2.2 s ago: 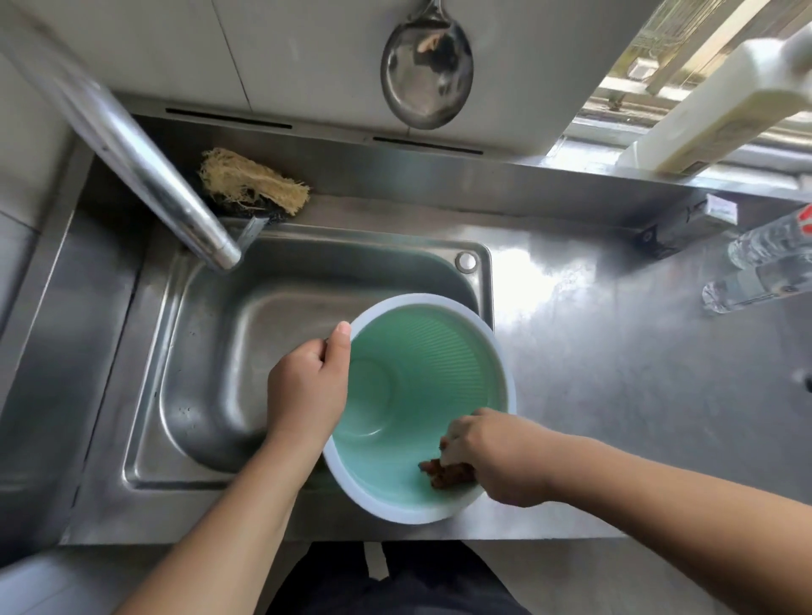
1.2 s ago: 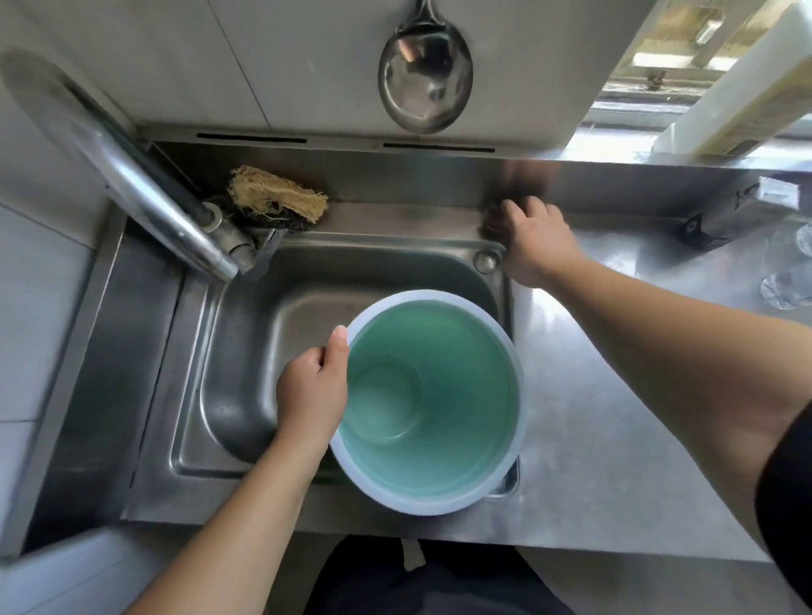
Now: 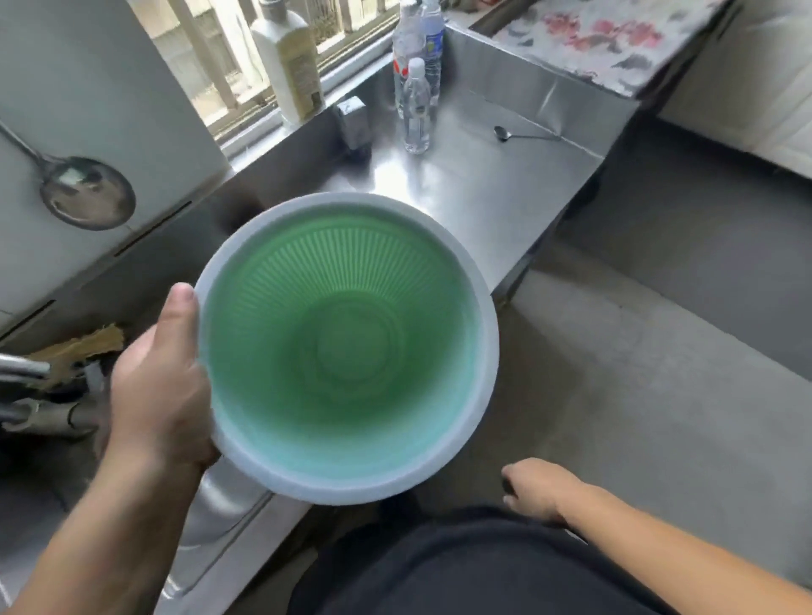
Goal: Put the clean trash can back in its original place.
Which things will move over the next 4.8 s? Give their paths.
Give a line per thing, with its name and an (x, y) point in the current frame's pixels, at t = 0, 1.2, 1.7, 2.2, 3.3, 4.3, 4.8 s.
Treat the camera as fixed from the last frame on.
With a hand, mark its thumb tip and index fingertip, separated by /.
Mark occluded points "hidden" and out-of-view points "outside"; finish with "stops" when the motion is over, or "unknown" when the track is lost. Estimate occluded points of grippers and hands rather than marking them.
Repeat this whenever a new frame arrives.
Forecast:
green trash can with white rim: (345, 347) (704, 302) (764, 232) outside outside (804, 22) (723, 88)
left hand: (177, 288)/(226, 317) (612, 261)/(614, 281) (696, 186)/(675, 219) outside/(797, 169) (800, 21)/(788, 51) (749, 30)/(749, 53) (693, 94)/(690, 107)
right hand: (507, 494)/(512, 491) (807, 512)/outside outside outside outside outside (781, 119)/(791, 115)

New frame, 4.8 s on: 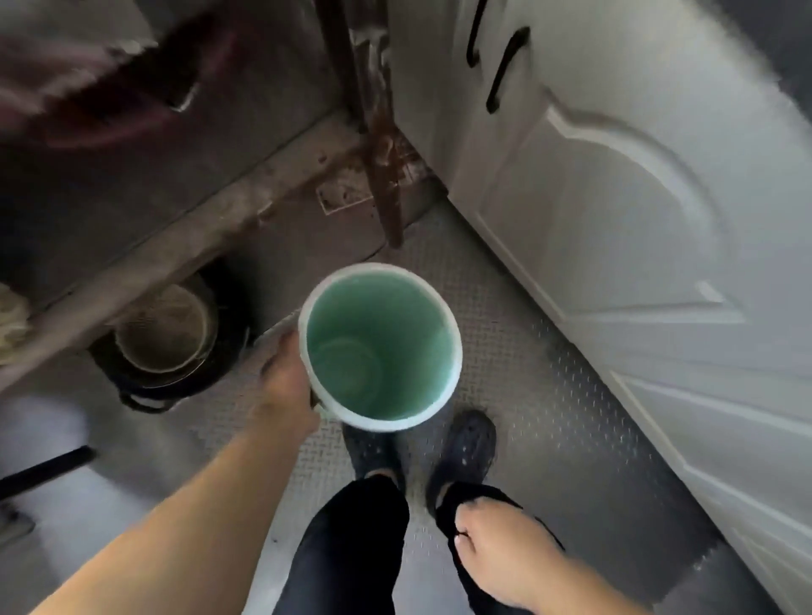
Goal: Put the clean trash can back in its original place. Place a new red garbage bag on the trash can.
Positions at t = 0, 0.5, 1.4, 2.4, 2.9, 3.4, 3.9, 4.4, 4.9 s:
green trash can with white rim: (379, 346) (409, 299) (424, 341) (423, 327) (423, 327) (423, 327) (423, 327) (423, 327) hidden
left hand: (312, 322)/(326, 334) (356, 303)/(367, 302) (352, 332)/(371, 343) outside outside outside unknown
right hand: (458, 528)/(476, 543) (451, 480)/(445, 463) (455, 485)/(454, 474) outside outside outside outside outside unknown

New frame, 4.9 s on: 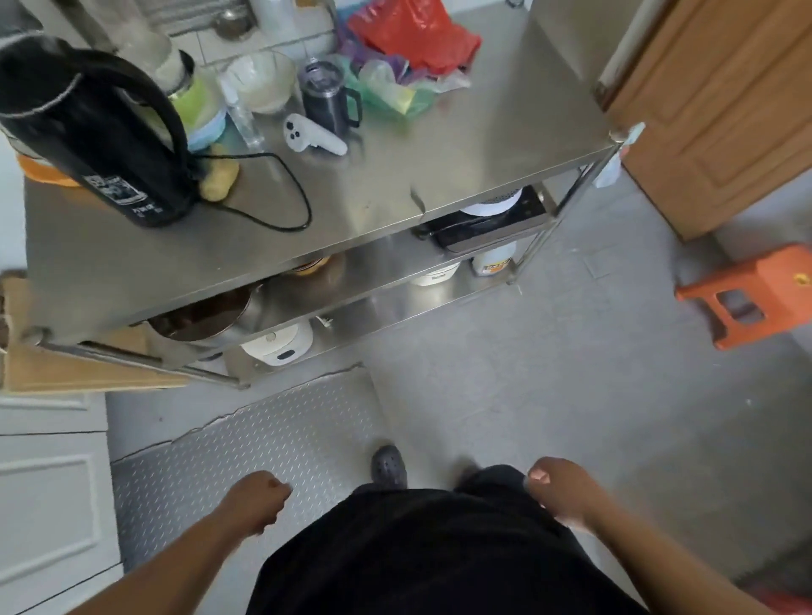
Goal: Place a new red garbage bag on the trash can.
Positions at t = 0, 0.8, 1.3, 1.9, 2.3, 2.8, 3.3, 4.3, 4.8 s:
red plastic garbage bag: (414, 34) (414, 34) (414, 34) (414, 34) (410, 29) (436, 51) (436, 44) (332, 465) (268, 462)
left hand: (282, 495)/(278, 504) (480, 332)/(470, 337) (397, 292)/(396, 293) (407, 250)/(409, 254) (420, 258)/(423, 263) (430, 246)/(434, 249) (443, 269)/(451, 275) outside/(508, 612) outside
right hand: (528, 481)/(531, 490) (659, 338)/(660, 347) (549, 258)/(555, 265) (457, 80)/(448, 36) (447, 55)/(442, 58) (450, 11)/(459, 9) (424, 81)/(435, 70) (331, 457)/(325, 449) (237, 455)/(238, 449)

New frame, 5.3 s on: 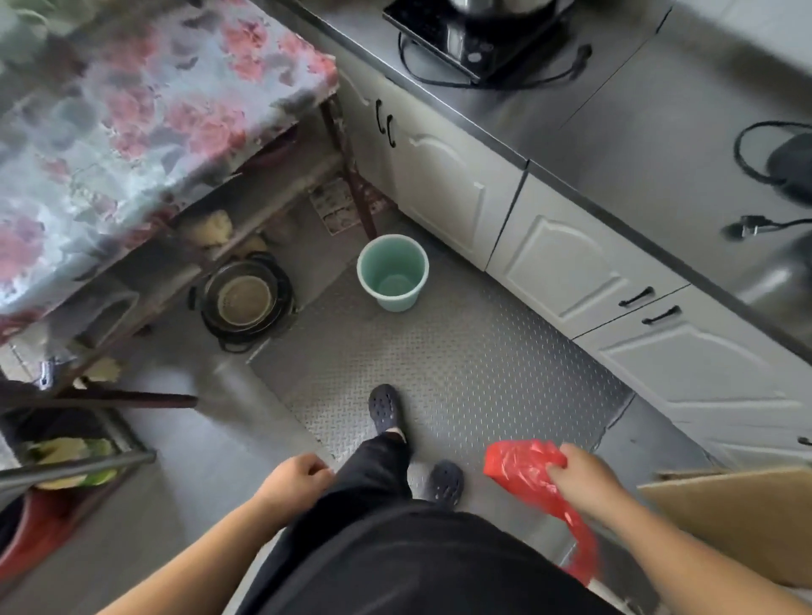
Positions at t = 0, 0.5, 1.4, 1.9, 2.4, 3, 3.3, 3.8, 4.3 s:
red plastic garbage bag: (533, 479) (424, 295) (386, 84) (332, 43) (320, 72) (324, 91) (337, 93) (362, 75) (390, 72)
left hand: (326, 474)/(327, 486) (280, 343)/(278, 353) (354, 131)/(361, 139) (353, 87)/(351, 93) (300, 106)/(300, 101) (235, 144)/(231, 134) (215, 155)/(217, 149) (328, 102)/(316, 103) (397, 78)/(388, 84)
right hand: (550, 468)/(553, 472) (456, 288)/(461, 290) (412, 77)/(415, 77) (338, 101)/(342, 103) (357, 85)/(352, 91) (397, 65)/(394, 72) (414, 59)/(412, 66) (421, 59)/(418, 64) (393, 50)/(375, 75)

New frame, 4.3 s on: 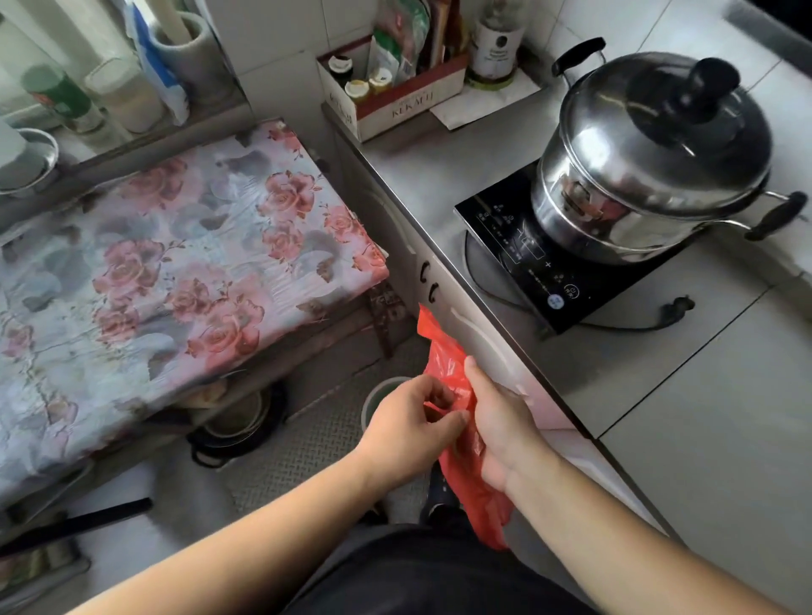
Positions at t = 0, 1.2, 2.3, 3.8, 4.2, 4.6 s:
red plastic garbage bag: (459, 425) (398, 448) (395, 457) (395, 390) (408, 427) (407, 421)
left hand: (466, 416)/(452, 410) (294, 433)/(282, 432) (367, 436)/(347, 444) (385, 398)/(386, 394) (357, 417)/(363, 414) (371, 401)/(365, 406)
right hand: (467, 357)/(436, 378) (514, 426)/(515, 425) (432, 437)/(450, 424) (413, 402)/(410, 391) (449, 425)/(447, 418) (445, 413)/(451, 416)

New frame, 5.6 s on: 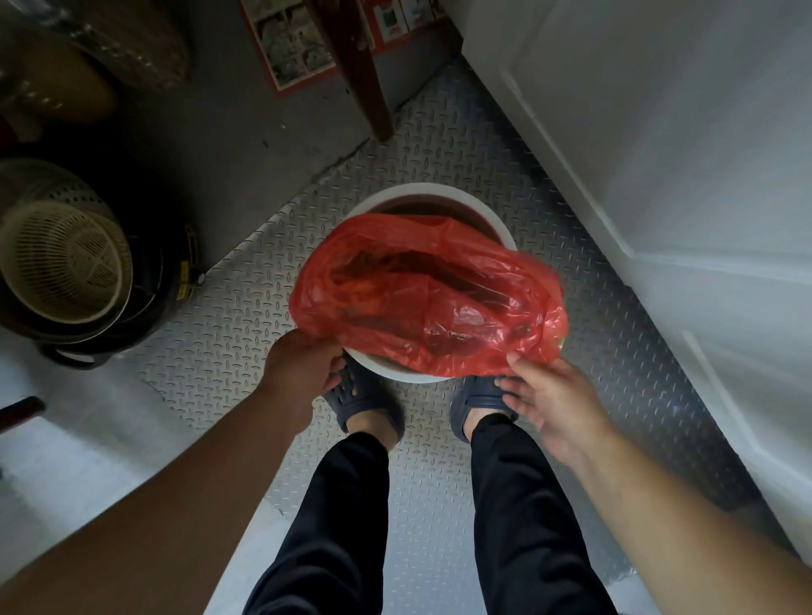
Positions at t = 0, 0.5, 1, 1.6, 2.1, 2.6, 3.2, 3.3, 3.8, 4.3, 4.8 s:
red plastic garbage bag: (429, 295) (424, 315) (426, 309) (428, 307) (420, 298) (423, 284) (425, 287) (426, 287) (424, 287) (419, 286) (421, 270)
left hand: (341, 343)/(340, 345) (336, 377)/(342, 367) (345, 339)/(352, 336) (357, 322)/(342, 274) (339, 240)/(348, 242) (350, 206)/(356, 208) (345, 221)/(360, 238) (327, 248)/(344, 258) (331, 297)/(345, 289) (327, 306)/(337, 303) (409, 296)/(410, 289)
right hand: (503, 358)/(510, 356) (505, 379)/(511, 375) (521, 335)/(507, 342) (508, 316)/(515, 288) (499, 235)/(487, 228) (500, 198)/(493, 198) (513, 240)/(512, 219) (519, 255)/(528, 220) (527, 295)/(510, 290) (514, 279)/(504, 282) (418, 284)/(416, 282)

